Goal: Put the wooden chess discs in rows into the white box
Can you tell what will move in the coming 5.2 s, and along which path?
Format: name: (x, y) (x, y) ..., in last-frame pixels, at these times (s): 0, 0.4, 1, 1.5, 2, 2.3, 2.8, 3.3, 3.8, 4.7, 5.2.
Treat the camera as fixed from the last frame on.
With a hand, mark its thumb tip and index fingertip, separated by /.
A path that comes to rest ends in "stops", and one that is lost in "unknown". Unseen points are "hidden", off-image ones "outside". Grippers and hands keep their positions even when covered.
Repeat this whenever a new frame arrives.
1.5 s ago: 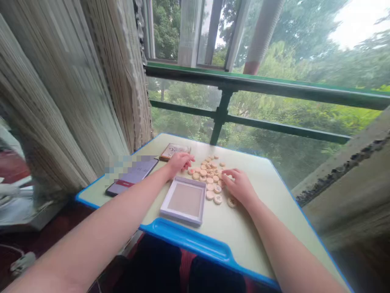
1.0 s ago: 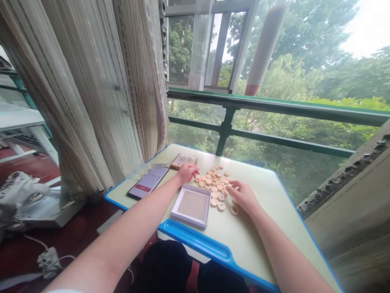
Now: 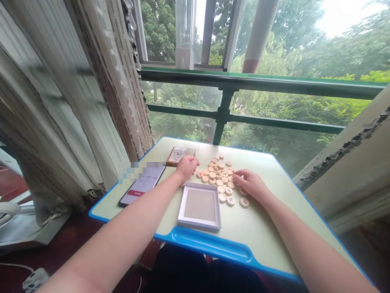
left hand: (198, 163)/(199, 165) (196, 160)/(196, 163) (184, 157)/(184, 161) (176, 157)/(178, 161) (207, 173)/(204, 175) (203, 187)/(203, 185) (207, 186)/(205, 187) (207, 177)/(206, 177) (200, 171)/(204, 172) (203, 174)/(202, 174) (204, 175)/(201, 176)
right hand: (235, 175)/(233, 176) (235, 177)/(233, 178) (236, 177)/(234, 178) (238, 178)/(236, 178) (236, 178)/(235, 181) (235, 178)/(235, 179) (240, 180)/(235, 181) (233, 186)/(230, 184) (238, 186)/(232, 188) (239, 185)/(239, 183) (242, 186)/(239, 183)

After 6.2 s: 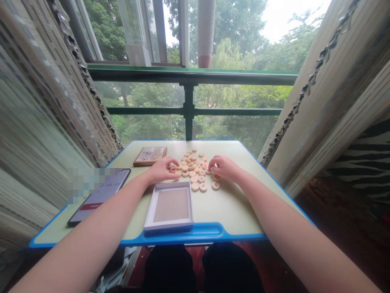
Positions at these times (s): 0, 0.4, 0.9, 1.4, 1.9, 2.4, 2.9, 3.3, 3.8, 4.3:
left hand: (180, 177)/(179, 168) (180, 176)/(178, 172) (179, 167)/(179, 171) (176, 168)/(177, 167) (178, 169)/(180, 167) stops
right hand: (214, 168)/(209, 170) (215, 172)/(214, 172) (213, 177)/(212, 176) (212, 177)/(215, 177) (208, 179)/(211, 175) (206, 181)/(207, 177) (198, 178)/(194, 176) (197, 176)/(196, 177) (197, 176)/(198, 174) (204, 177)/(199, 177)

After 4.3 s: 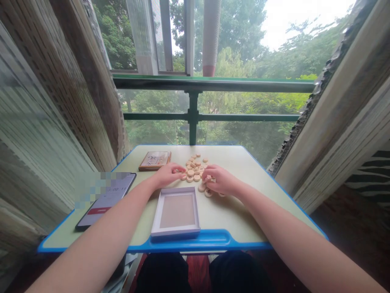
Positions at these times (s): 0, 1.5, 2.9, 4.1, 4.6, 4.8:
right hand: (209, 182)/(204, 183) (203, 184)/(203, 184) (200, 182)/(196, 182) (200, 184)/(198, 180) (207, 179)/(199, 183) (208, 179)/(199, 183)

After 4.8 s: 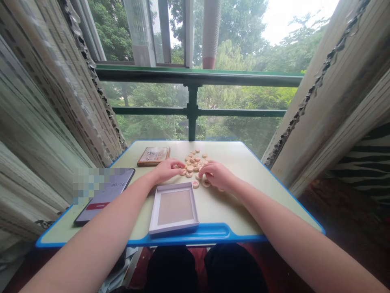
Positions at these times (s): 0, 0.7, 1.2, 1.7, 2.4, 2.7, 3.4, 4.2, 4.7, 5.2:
left hand: (185, 171)/(186, 167) (188, 170)/(190, 168) (188, 171)/(193, 169) (188, 167)/(191, 168) (187, 171)/(190, 166) (187, 171)/(189, 167) (182, 166)/(187, 168) (178, 164)/(183, 165) (180, 162)/(185, 159) (180, 165)/(185, 165)
right hand: (208, 173)/(199, 178) (207, 169)/(202, 172) (203, 172)/(199, 173) (208, 172)/(202, 177) (209, 172)/(200, 173) (210, 169)/(202, 171) (214, 162)/(208, 163) (212, 166)/(206, 166) (217, 162)/(212, 157) (195, 164)/(190, 163)

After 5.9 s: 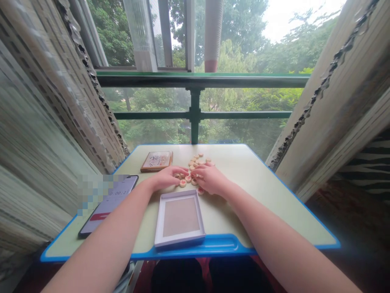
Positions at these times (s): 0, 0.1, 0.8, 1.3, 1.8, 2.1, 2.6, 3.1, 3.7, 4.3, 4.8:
left hand: (180, 182)/(191, 175) (179, 182)/(190, 175) (184, 165)/(185, 168) (184, 167)/(186, 168) (185, 168)/(185, 171) (188, 166)/(187, 168) (191, 174)/(193, 174) (196, 173)/(197, 175) (196, 169)/(195, 171) (198, 168)/(197, 167) (192, 168)/(196, 170)
right hand: (196, 176)/(191, 176) (195, 175)/(190, 176) (195, 174)/(193, 174) (199, 172)/(196, 173) (216, 160)/(209, 159) (217, 159)/(210, 159) (216, 162)/(209, 161) (216, 163)/(217, 166) (215, 171)/(213, 171) (216, 165)/(211, 164) (211, 166)/(208, 168)

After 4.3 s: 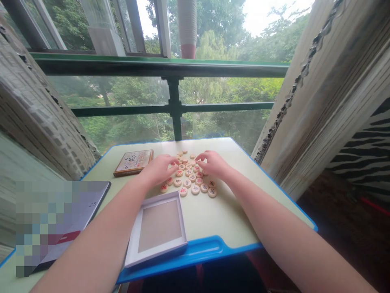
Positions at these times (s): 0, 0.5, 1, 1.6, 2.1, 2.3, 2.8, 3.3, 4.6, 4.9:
left hand: (179, 167)/(179, 166) (174, 168)/(179, 170) (176, 168)/(176, 169) (172, 164)/(172, 168) (171, 166)/(176, 166) (171, 166)/(176, 167) (170, 166)/(176, 166) (170, 166)/(174, 170) (169, 166)/(170, 167) (168, 164)/(170, 165)
right hand: (199, 163)/(195, 162) (194, 164)/(192, 167) (195, 162)/(193, 164) (189, 164)/(186, 157) (189, 167)/(188, 159) (188, 168)/(186, 160) (194, 162)/(193, 163) (200, 162)/(199, 161) (195, 166)/(192, 168) (194, 166)/(192, 168)

